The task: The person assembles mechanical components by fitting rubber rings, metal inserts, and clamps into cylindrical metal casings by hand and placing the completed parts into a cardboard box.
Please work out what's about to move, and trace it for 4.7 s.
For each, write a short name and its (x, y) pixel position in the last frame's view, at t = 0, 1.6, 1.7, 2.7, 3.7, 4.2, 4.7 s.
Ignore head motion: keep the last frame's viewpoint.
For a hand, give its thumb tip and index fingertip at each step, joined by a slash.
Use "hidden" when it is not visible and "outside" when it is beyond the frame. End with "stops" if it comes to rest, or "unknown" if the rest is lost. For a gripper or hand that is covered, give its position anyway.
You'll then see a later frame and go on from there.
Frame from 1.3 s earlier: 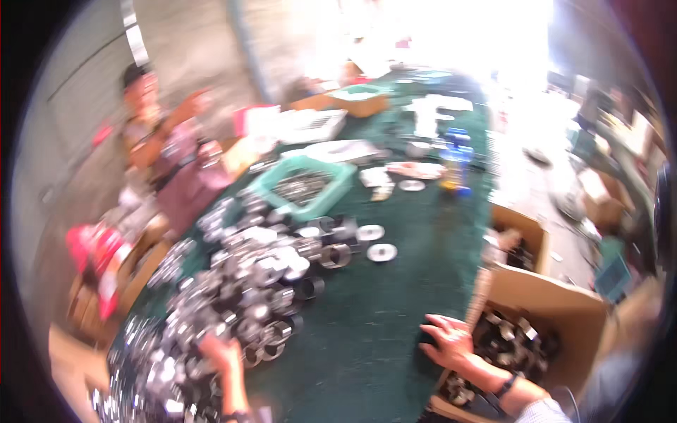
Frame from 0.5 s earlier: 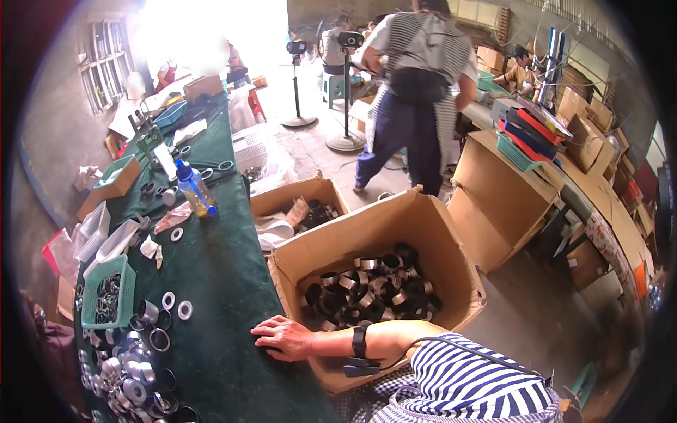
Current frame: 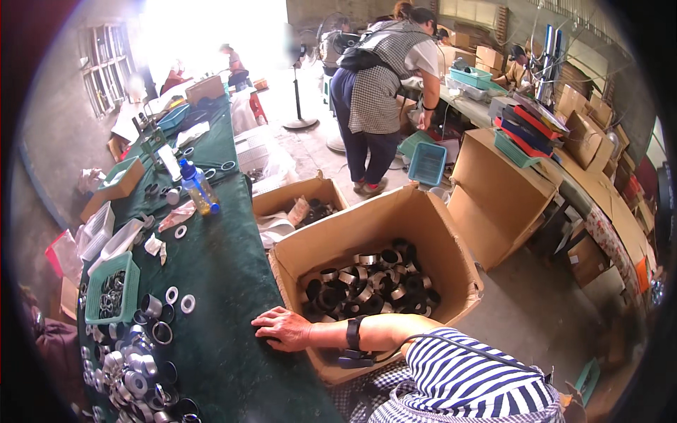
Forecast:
left hand: outside outside outside outside outside (326, 416)/(326, 408) unknown
right hand: (270, 343)/(260, 335) (268, 348)/(255, 342) (267, 347)/(255, 341) (285, 341)/(270, 336) (282, 394)/(260, 390) (282, 415)/(260, 404) (291, 417)/(268, 406)

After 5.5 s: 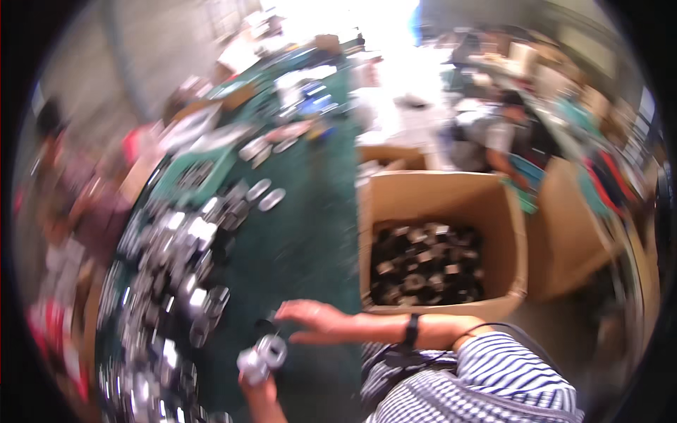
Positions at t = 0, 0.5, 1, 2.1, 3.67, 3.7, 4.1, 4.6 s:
silver cylindrical metal casing: (252, 366) (252, 362) (248, 339) (253, 346) (273, 352) stops
silver cylindrical metal casing: (272, 350) (271, 353) (267, 329) (266, 334) (296, 315) stops
metal clamp ring: (267, 327) (267, 327) (267, 327) (267, 327) (267, 327) (267, 327) (272, 320) (252, 320)
metal clamp ring: (201, 323) (201, 323) (201, 323) (201, 323) (201, 323) (201, 323) (201, 323) (213, 333)
left hand: (245, 362)/(248, 350) (250, 358)/(255, 345) (260, 354)/(229, 341) (280, 359)/(220, 326) (289, 362)/(261, 350) (292, 365)/(267, 352) (223, 338)/(216, 330) (223, 343)/(220, 339)
right hand: (296, 339)/(279, 316) (274, 380)/(240, 347) (282, 349)/(259, 308) (294, 341)/(263, 310) (301, 323)/(277, 306) (300, 323)/(277, 306) (271, 314)/(265, 304) (265, 333)/(263, 326)

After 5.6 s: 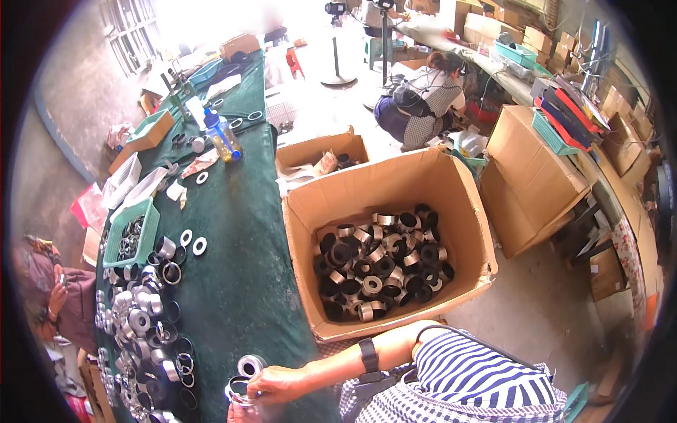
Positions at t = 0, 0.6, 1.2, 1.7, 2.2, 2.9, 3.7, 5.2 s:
silver cylindrical metal casing: (251, 367) (251, 367) (251, 367) (251, 367) (251, 367) (251, 367) (253, 365) (250, 389)
metal clamp ring: (241, 388) (232, 390) (234, 392) (227, 393) (235, 398) (282, 347) (249, 365) (250, 385)
metal clamp ring: (237, 396) (228, 393) (230, 396) (222, 399) (226, 401) outside outside (243, 413)
left hand: (234, 407)/(239, 398) (254, 407)/(245, 399) (255, 410)/(240, 401) (244, 405)/(241, 402) (232, 406)/(239, 397) outside outside (269, 409)/(232, 399)
right hand: (260, 404)/(258, 400) (264, 394)/(248, 393) (257, 410)/(252, 401) (264, 406)/(249, 400) (263, 408)/(255, 401) (297, 354)/(280, 340) (270, 373)/(243, 362) (265, 401)/(239, 374)

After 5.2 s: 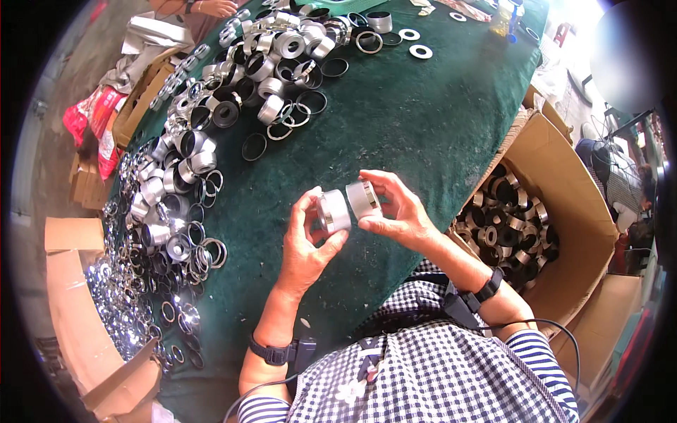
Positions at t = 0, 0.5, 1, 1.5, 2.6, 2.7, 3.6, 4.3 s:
silver cylindrical metal casing: (333, 211) (376, 202) (535, 219) hidden hidden hidden hidden hidden
silver cylindrical metal casing: (362, 200) (397, 195) (538, 216) hidden hidden hidden hidden hidden
metal clamp ring: (371, 198) (407, 194) hidden hidden hidden hidden hidden hidden
metal clamp ring: (320, 214) (365, 206) hidden hidden hidden hidden hidden hidden
silver cylindrical metal casing: (203, 161) (203, 161) (203, 161) (203, 165) (237, 180) (232, 180) (285, 209) (291, 221)
silver cylindrical metal casing: (271, 109) (271, 109) (271, 109) (271, 109) (274, 141) (270, 144) (317, 203) (321, 213)
left hand: (345, 235)/(318, 189) (387, 236)/(354, 182) (266, 191)/(253, 175) (214, 174)/(204, 154) (241, 199)/(245, 193) (238, 201)/(242, 194) (302, 239)/(291, 232) (316, 243)/(279, 178)
right hand: (361, 226)/(362, 175) (382, 222)/(388, 166) (533, 219)/(542, 187) (383, 163)/(373, 134) (288, 159)/(274, 142) (283, 163)/(278, 145) (330, 223)/(320, 144) (323, 262)/(308, 171)

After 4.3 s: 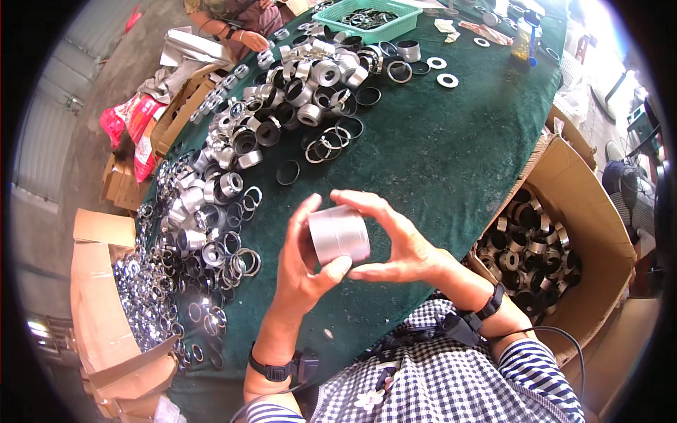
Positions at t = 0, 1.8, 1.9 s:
left hand: (346, 258)/(317, 199) (317, 246)/(320, 236) (316, 246)/(320, 237)
right hand: (351, 275)/(343, 195) (347, 259)/(348, 204) (347, 259)/(347, 205)

